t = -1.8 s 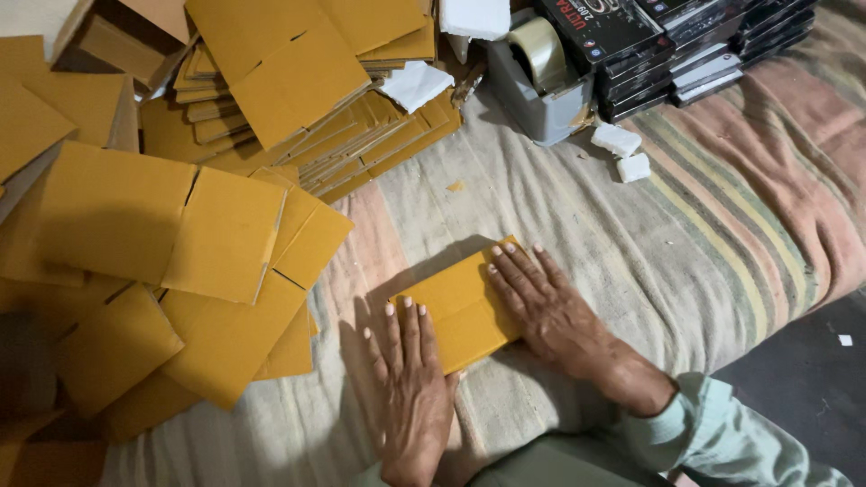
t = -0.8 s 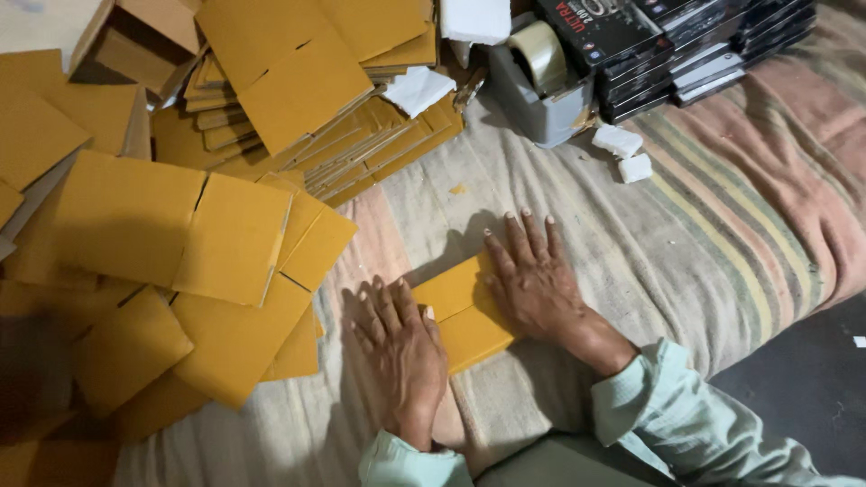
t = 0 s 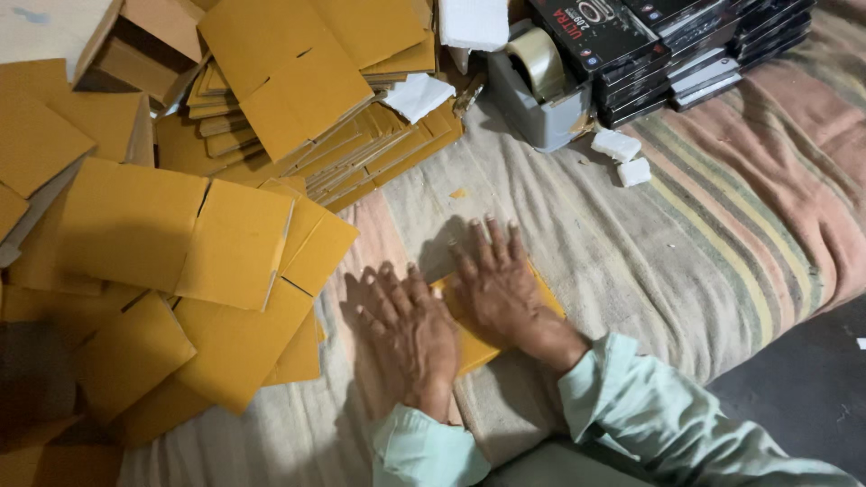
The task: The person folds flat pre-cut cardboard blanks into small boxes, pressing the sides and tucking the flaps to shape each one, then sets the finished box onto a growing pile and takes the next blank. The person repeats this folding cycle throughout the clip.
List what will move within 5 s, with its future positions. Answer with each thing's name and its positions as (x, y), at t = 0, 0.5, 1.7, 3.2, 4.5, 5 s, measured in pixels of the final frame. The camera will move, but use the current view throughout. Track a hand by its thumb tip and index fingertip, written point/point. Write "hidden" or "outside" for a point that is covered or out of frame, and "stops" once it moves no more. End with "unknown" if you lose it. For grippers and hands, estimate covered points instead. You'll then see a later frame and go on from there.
small yellow cardboard box: (479, 314) (481, 315) (470, 318) (471, 319) (446, 266) hidden
left hand: (436, 295)/(407, 264) (430, 294)/(399, 265) (410, 305)/(377, 278) (430, 281)/(420, 280) (381, 356)/(361, 327) (427, 343)/(394, 319)
right hand: (451, 283)/(455, 237) (446, 285)/(450, 236) (492, 258)/(501, 213) (476, 285)/(481, 261) (505, 265)/(505, 235) (332, 366)/(299, 322)

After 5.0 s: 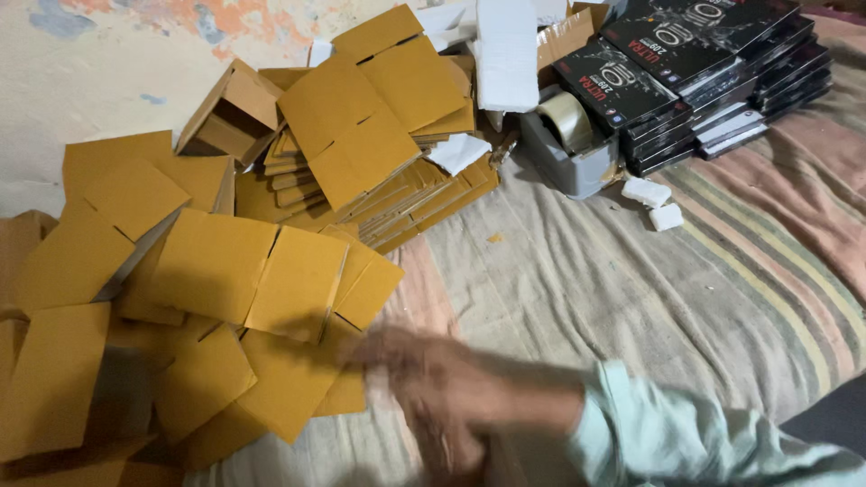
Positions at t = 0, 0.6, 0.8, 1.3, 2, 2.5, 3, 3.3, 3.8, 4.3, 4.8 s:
yellow cardboard box blank: (348, 131) (368, 148) (456, 226) (483, 340) (484, 356) (495, 363) (502, 372) (503, 372) (499, 366) (485, 376) (504, 362)
left hand: (466, 381)/(434, 356) (474, 371)/(449, 354) (403, 366)/(379, 343) (385, 383)/(400, 358) (383, 389)/(414, 356) (453, 369)/(419, 329) (430, 419)/(433, 383) (398, 422)/(419, 345) (396, 409)/(414, 346) (392, 429)/(422, 399) (415, 416)/(438, 389)
right hand: (381, 395)/(351, 354) (413, 172)/(406, 167) (535, 252)/(534, 239) (602, 317)/(585, 274) (561, 315)/(539, 270) (532, 346)/(527, 281) (590, 317)/(537, 316) (648, 380)/(576, 301) (447, 400)/(448, 332) (495, 354)/(502, 298) (399, 438)/(396, 364)

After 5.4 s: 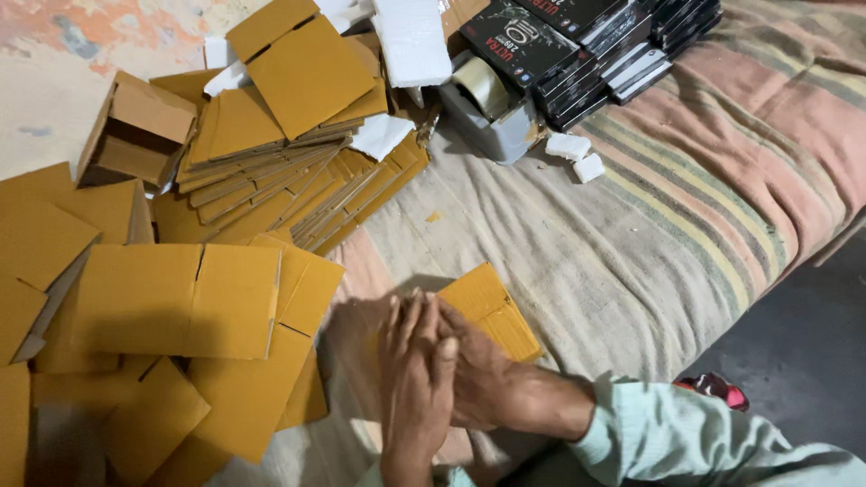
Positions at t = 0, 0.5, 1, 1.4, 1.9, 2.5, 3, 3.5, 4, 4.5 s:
yellow cardboard box blank: (457, 335) (451, 341) (451, 350) (447, 351) (451, 354) (455, 346) (460, 349) (457, 353) (465, 345) (456, 346)
left hand: (446, 339)/(428, 298) (426, 325)/(396, 299) (404, 338)/(375, 314) (393, 349)/(360, 322) (418, 324)/(407, 329) (429, 331)/(419, 315) (428, 329)/(419, 321) (420, 321)/(412, 326) (497, 422)/(415, 323) (472, 421)/(408, 339)
right hand: (418, 399)/(393, 339) (449, 322)/(451, 264) (456, 308)/(453, 253) (469, 300)/(464, 253) (445, 306)/(458, 293) (427, 335)/(428, 308) (434, 335)/(447, 316) (449, 310)/(461, 295) (478, 415)/(433, 319) (491, 359)/(466, 298)

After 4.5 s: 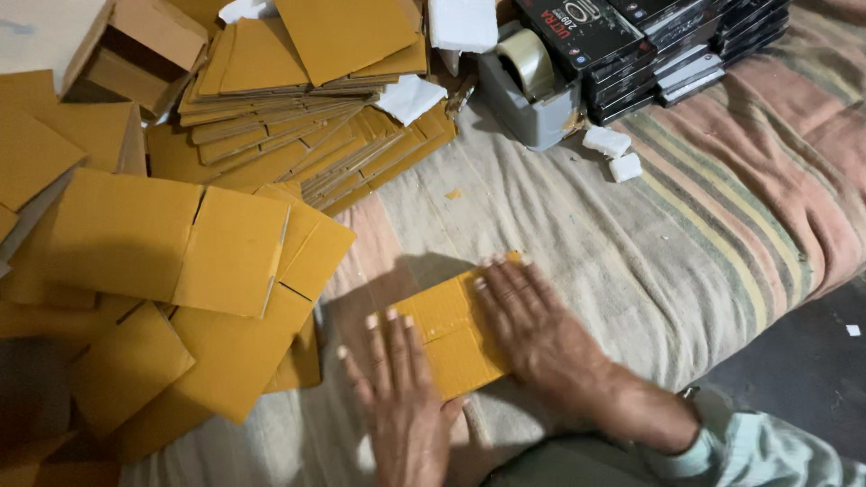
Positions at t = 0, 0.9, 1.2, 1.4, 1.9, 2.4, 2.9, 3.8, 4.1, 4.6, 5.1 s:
left hand: (464, 407)/(410, 317) (465, 390)/(394, 320) (429, 312)/(411, 279) (425, 296)/(414, 303) (430, 303)/(417, 310) (426, 301)/(410, 307) (487, 381)/(440, 321) (424, 314)/(390, 281) (398, 319)/(365, 286) (397, 318)/(360, 287) (399, 333)/(357, 311)
right hand: (495, 348)/(481, 283) (488, 381)/(472, 287) (444, 338)/(430, 278) (433, 310)/(456, 292) (460, 311)/(468, 287) (454, 320)/(465, 254) (476, 384)/(454, 287) (451, 307)/(454, 249) (472, 283)/(469, 227) (481, 275)/(482, 223) (495, 298)/(486, 256)

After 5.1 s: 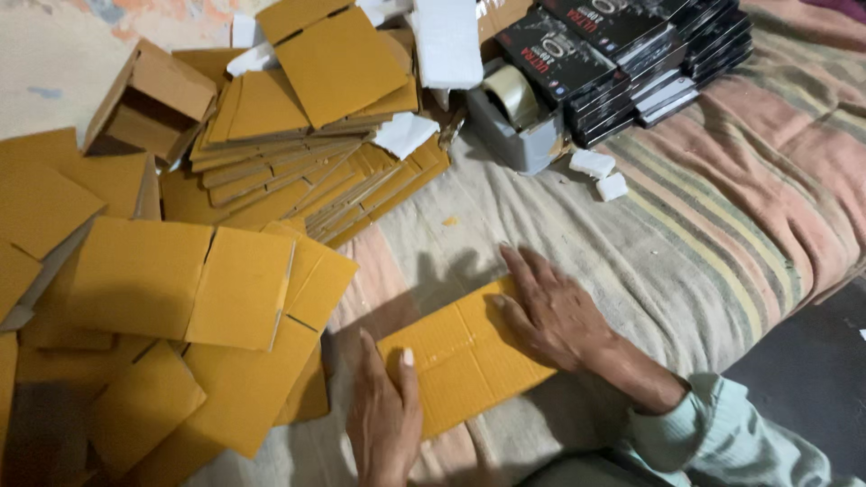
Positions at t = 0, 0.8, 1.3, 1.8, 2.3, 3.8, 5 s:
yellow cardboard box blank: (464, 356) (433, 310) (466, 336) (476, 345) stops
left hand: (404, 359)/(363, 338) (361, 344)/(333, 307) (419, 383)/(388, 340) (431, 373)/(392, 345) (428, 363)/(417, 325) (435, 344)/(401, 313) (454, 309)/(445, 318)
right hand: (496, 320)/(485, 279) (513, 350)/(458, 288) (518, 391)/(494, 368) (529, 336)/(532, 270) (520, 298)/(526, 247) (484, 284)/(495, 238) (455, 307)/(472, 293)

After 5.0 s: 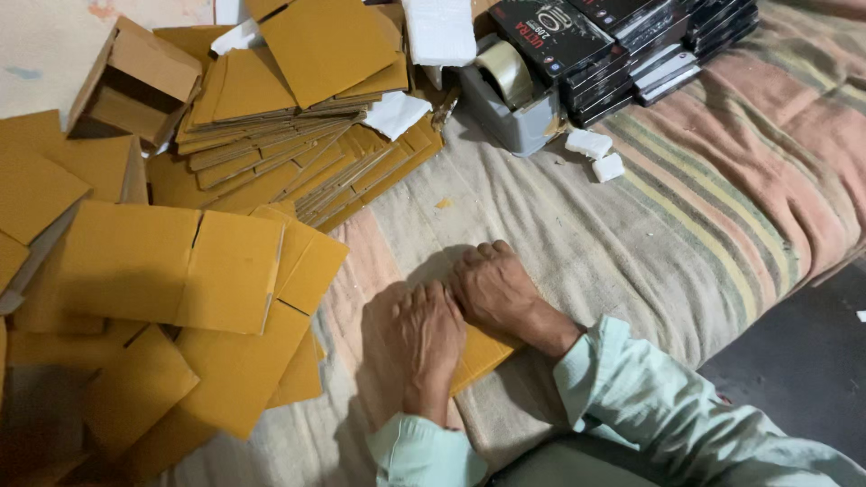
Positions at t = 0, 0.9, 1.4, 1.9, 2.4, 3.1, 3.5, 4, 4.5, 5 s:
left hand: (448, 293)/(440, 302) (437, 322)/(401, 293) (406, 347)/(373, 312) (431, 337)/(391, 308) (419, 346)/(380, 316) (432, 335)/(400, 300) (440, 322)/(427, 292) (427, 309)/(419, 305) (469, 344)/(424, 294) (463, 388)/(412, 334)
right hand: (449, 290)/(465, 277) (446, 324)/(444, 276) (443, 325)/(442, 280) (459, 322)/(458, 279) (490, 295)/(492, 247) (446, 338)/(443, 289) (449, 316)/(449, 272) (444, 293)/(454, 282) (454, 334)/(445, 285) (506, 321)/(507, 253)

